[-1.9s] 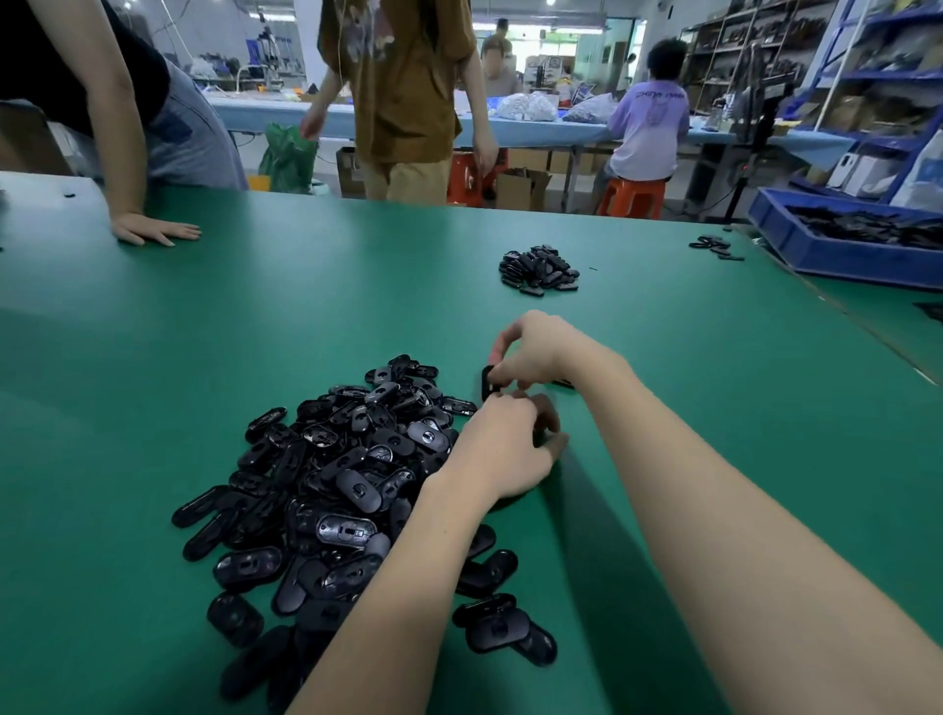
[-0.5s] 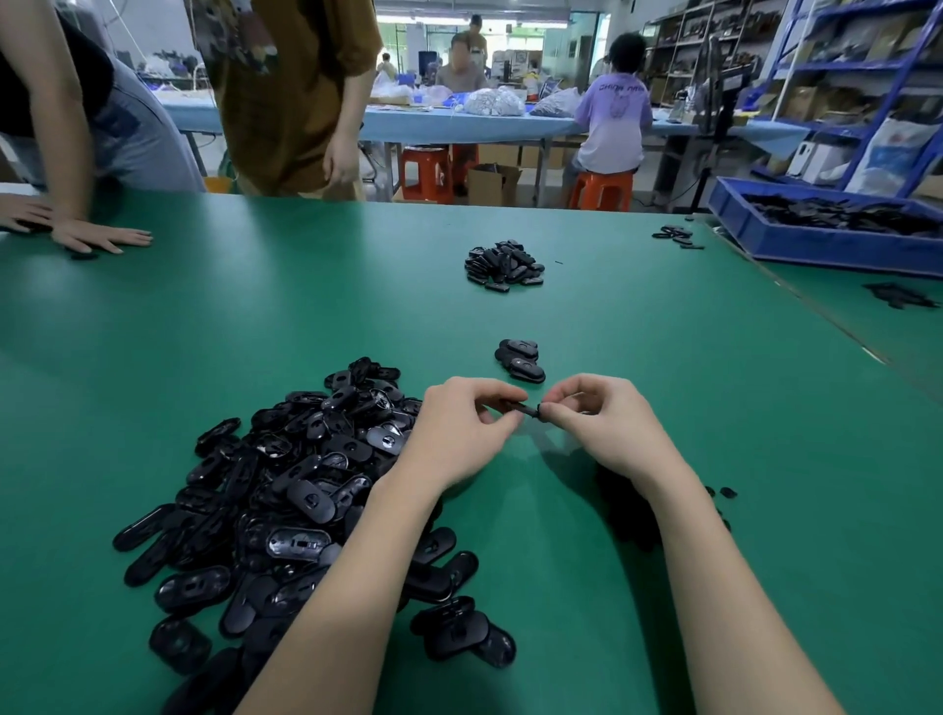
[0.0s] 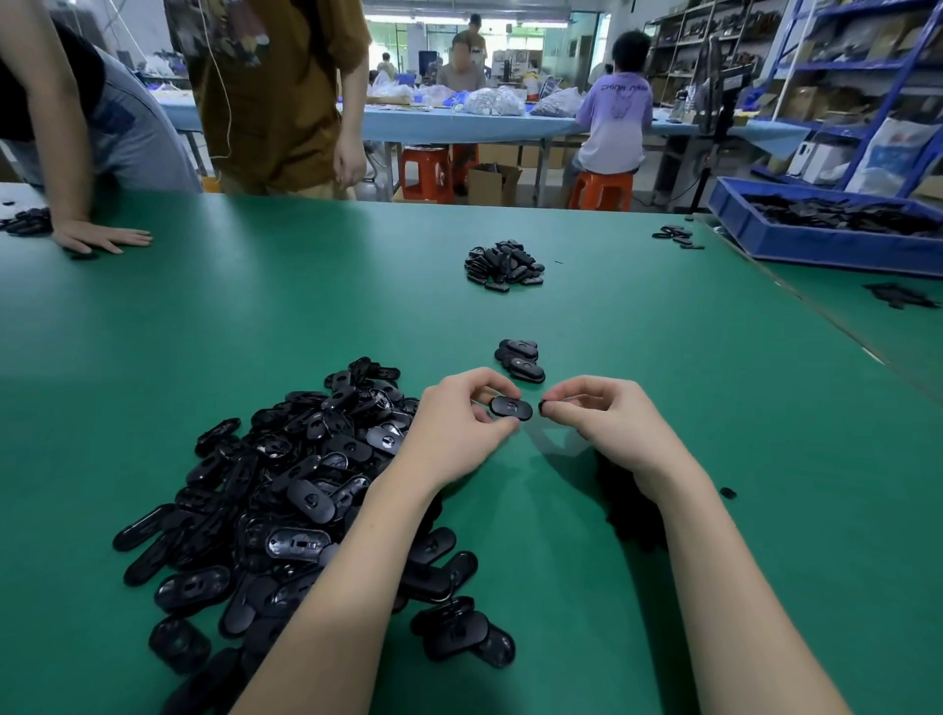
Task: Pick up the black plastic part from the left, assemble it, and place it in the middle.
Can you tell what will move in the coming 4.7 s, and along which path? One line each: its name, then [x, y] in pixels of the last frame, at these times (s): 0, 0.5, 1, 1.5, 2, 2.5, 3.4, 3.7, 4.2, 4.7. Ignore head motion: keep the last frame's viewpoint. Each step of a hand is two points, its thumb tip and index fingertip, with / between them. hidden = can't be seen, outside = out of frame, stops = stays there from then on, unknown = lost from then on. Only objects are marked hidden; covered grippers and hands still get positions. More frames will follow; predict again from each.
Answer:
black oval plastic shell: [510, 408] [511, 404] [511, 409] [514, 398] [518, 397] [514, 400] [512, 407] [515, 397] [529, 365] [522, 369]
left hand: [515, 420]/[519, 401] [523, 417]/[511, 397] [515, 399]/[507, 392] [509, 395]/[507, 381] [516, 398]/[509, 386] [508, 405]/[514, 389] [517, 417]/[519, 404] [516, 411]/[515, 399] [501, 393]/[507, 393] [479, 380]/[495, 384]
right hand: [541, 405]/[543, 403] [540, 406]/[543, 403] [535, 404]/[540, 402] [532, 399]/[535, 397] [521, 396]/[531, 399] [517, 395]/[531, 393] [525, 413]/[537, 417] [520, 406]/[533, 406] [540, 358]/[545, 353] [540, 371]/[536, 368]

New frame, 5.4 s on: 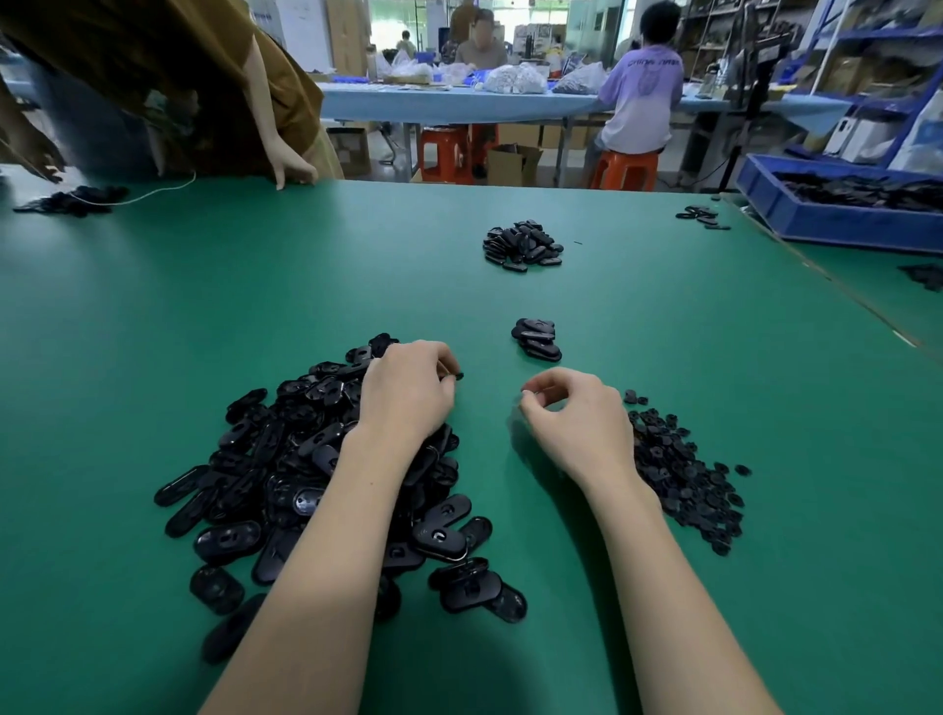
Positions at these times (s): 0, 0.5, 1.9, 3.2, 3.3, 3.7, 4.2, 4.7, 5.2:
black oval plastic shell: [455, 374] [519, 357] [539, 382] [541, 375] [540, 376] [543, 378] [528, 371] [534, 375] [537, 369]
small black plastic insert: hidden hidden [596, 435] [551, 377] [550, 377] hidden hidden hidden hidden
left hand: [446, 370]/[455, 363] [518, 358]/[523, 339] [530, 396]/[534, 377] [532, 385]/[536, 372] [532, 385]/[536, 371] [532, 383]/[539, 372] [529, 385]/[535, 373] [533, 384]/[535, 374] [537, 382]/[539, 366]
right hand: [527, 391]/[525, 394] [522, 367]/[530, 369] [614, 427]/[613, 421] [558, 382]/[556, 377] [559, 379]/[553, 376] [548, 375]/[558, 371] [538, 375]/[553, 379] [543, 384]/[554, 386] [550, 374]/[561, 375]

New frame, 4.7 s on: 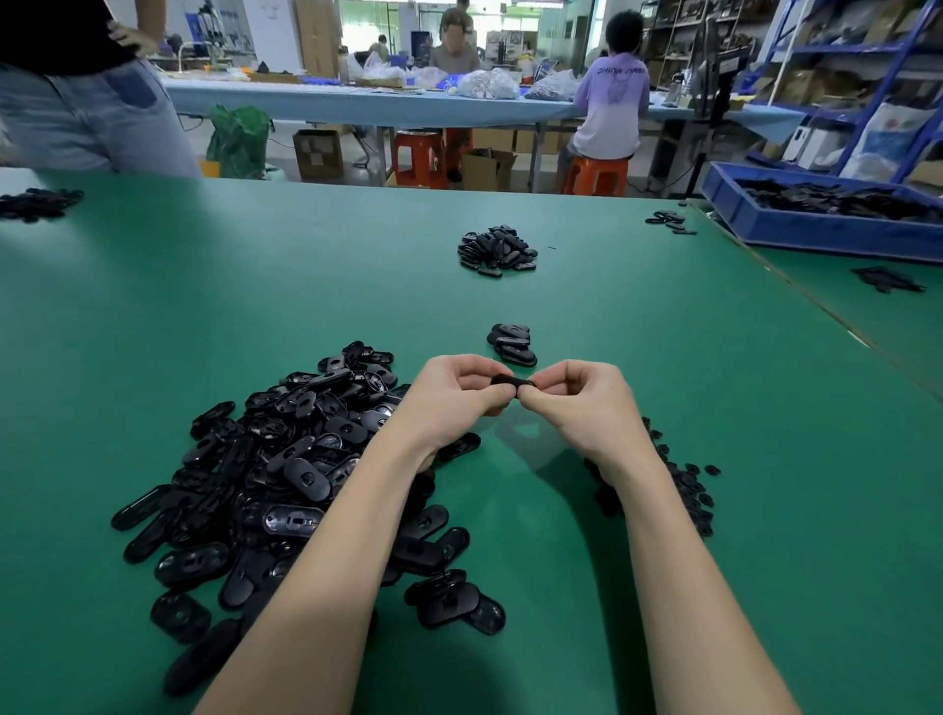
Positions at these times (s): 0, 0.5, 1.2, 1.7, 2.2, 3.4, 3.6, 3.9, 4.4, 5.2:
black oval plastic shell: [510, 382] [512, 376] [510, 331] stops
black oval plastic shell: [460, 445] [460, 445] [460, 445] [457, 443] [501, 417] [503, 412] [499, 414] [504, 403] [504, 393] [512, 388]
small black plastic insert: hidden hidden hidden hidden hidden hidden [550, 400] [523, 404] [520, 400] [520, 395]
left hand: [509, 391]/[511, 381] [513, 388]/[515, 372] [501, 325]/[505, 326] [483, 366]/[485, 367] [496, 415]/[506, 403] [492, 416]/[508, 403] [487, 418]/[502, 405] [508, 396]/[501, 394] [502, 392]/[511, 369] [511, 395]/[511, 377]
right hand: [519, 390]/[529, 393] [526, 380]/[536, 381] [539, 391]/[535, 381] [472, 440]/[462, 425] [520, 411]/[522, 403] [589, 411]/[584, 409] [557, 395]/[551, 397] [523, 402]/[524, 398] [524, 401]/[519, 397] [518, 396]/[526, 395]

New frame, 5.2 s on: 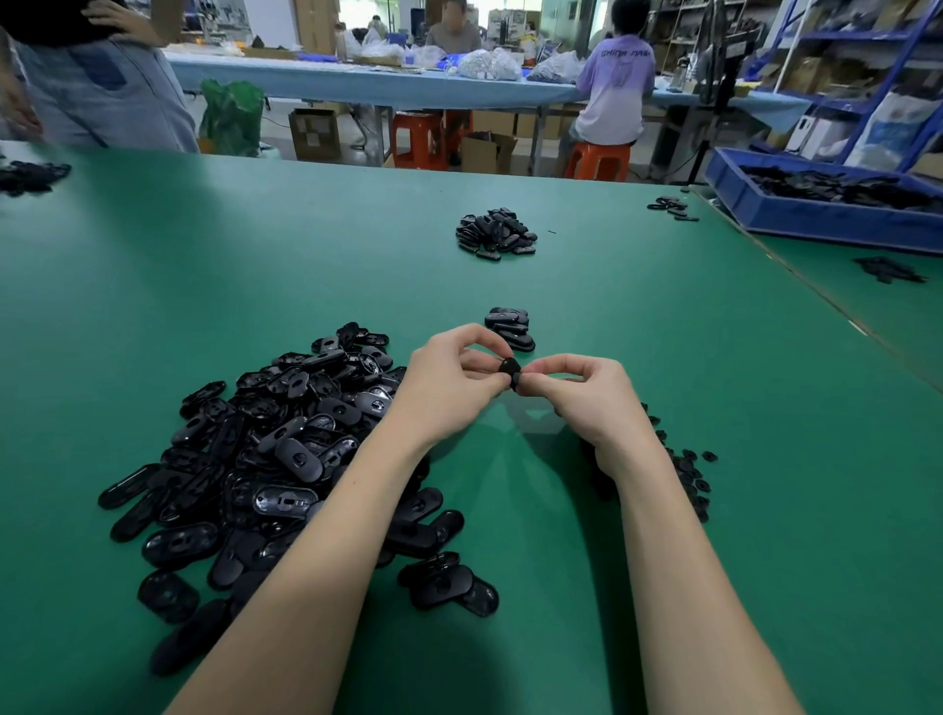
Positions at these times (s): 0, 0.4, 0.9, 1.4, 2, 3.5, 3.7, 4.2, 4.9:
black oval plastic shell: [510, 372] [511, 368] [501, 365] [506, 366] [505, 369] [512, 337] [512, 337] [512, 337] hidden
black oval plastic shell: hidden hidden hidden hidden hidden hidden hidden [455, 433] [510, 406]
left hand: [508, 378]/[509, 359] [507, 374]/[509, 357] [506, 375]/[509, 360] [508, 377]/[508, 362] [508, 383]/[506, 366] [455, 335]/[476, 352] [449, 311]/[464, 348] [460, 350]/[468, 365] [512, 393]/[525, 383]
right hand: [515, 379]/[524, 379] [513, 365]/[528, 359] [515, 367]/[523, 374] [515, 372]/[528, 377] [514, 376]/[527, 379] [478, 420]/[474, 420] [424, 435]/[416, 415] [451, 443]/[456, 427] [527, 396]/[523, 379]

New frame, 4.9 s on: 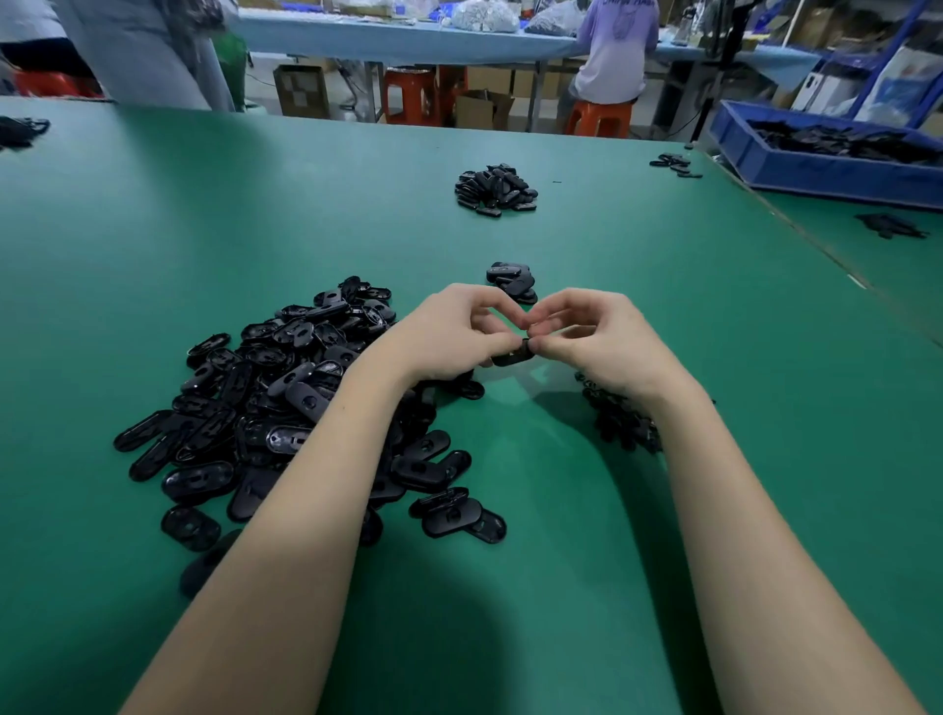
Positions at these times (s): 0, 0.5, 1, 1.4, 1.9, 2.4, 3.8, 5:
black oval plastic shell: [514, 352] [512, 340] [517, 339] [520, 332] [525, 328] [523, 320] [517, 308] [516, 286]
small black plastic insert: hidden [581, 363] [548, 342] [547, 331] [536, 332] hidden hidden hidden
left hand: [517, 339]/[529, 330] [503, 331]/[524, 320] [522, 346]/[510, 321] [528, 349]/[522, 324] [530, 345]/[526, 320] [521, 336]/[524, 316] [501, 299]/[508, 296] [482, 367]/[496, 357]
right hand: [531, 342]/[528, 325] [588, 358]/[579, 352] [551, 338]/[544, 333] [546, 329]/[550, 329] [538, 331]/[542, 333] [528, 321]/[543, 326] [524, 318]/[534, 301] [577, 349]/[578, 352]

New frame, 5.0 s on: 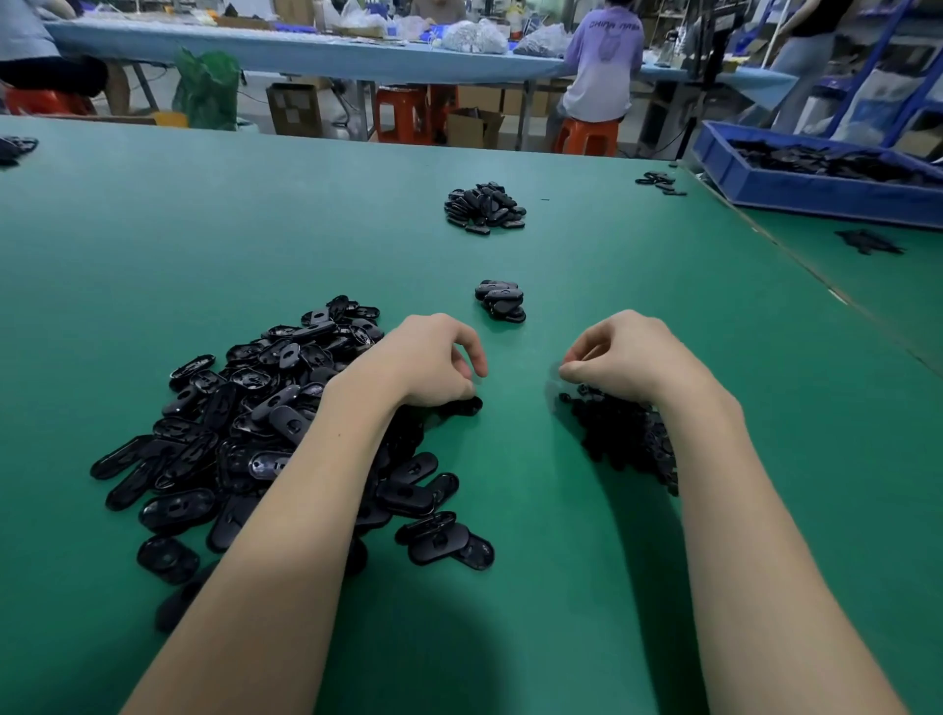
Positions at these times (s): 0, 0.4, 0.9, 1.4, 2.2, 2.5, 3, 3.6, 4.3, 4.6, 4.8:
black oval plastic shell: hidden [455, 393] [508, 332] [516, 325] [521, 321] [517, 322] [516, 322] [505, 325] [495, 290] stops
small black plastic insert: hidden hidden [561, 398] [540, 329] [530, 321] hidden hidden hidden hidden hidden hidden
left hand: [470, 387]/[484, 377] [478, 376]/[487, 373] [495, 322]/[503, 320] [499, 334]/[509, 316] [516, 337]/[522, 313] [506, 337]/[516, 315] [512, 338]/[510, 321] [501, 333]/[496, 318] [480, 331]/[486, 335] [468, 335]/[483, 343] [465, 334]/[486, 346]
right hand: [565, 368]/[566, 371] [564, 386]/[567, 387] [566, 399]/[568, 392] [544, 327]/[540, 325] [533, 318]/[540, 320] [526, 319]/[538, 320] [523, 328]/[535, 331] [510, 337]/[519, 318] [509, 286]/[515, 280] [525, 286]/[531, 275] [504, 350]/[506, 351]

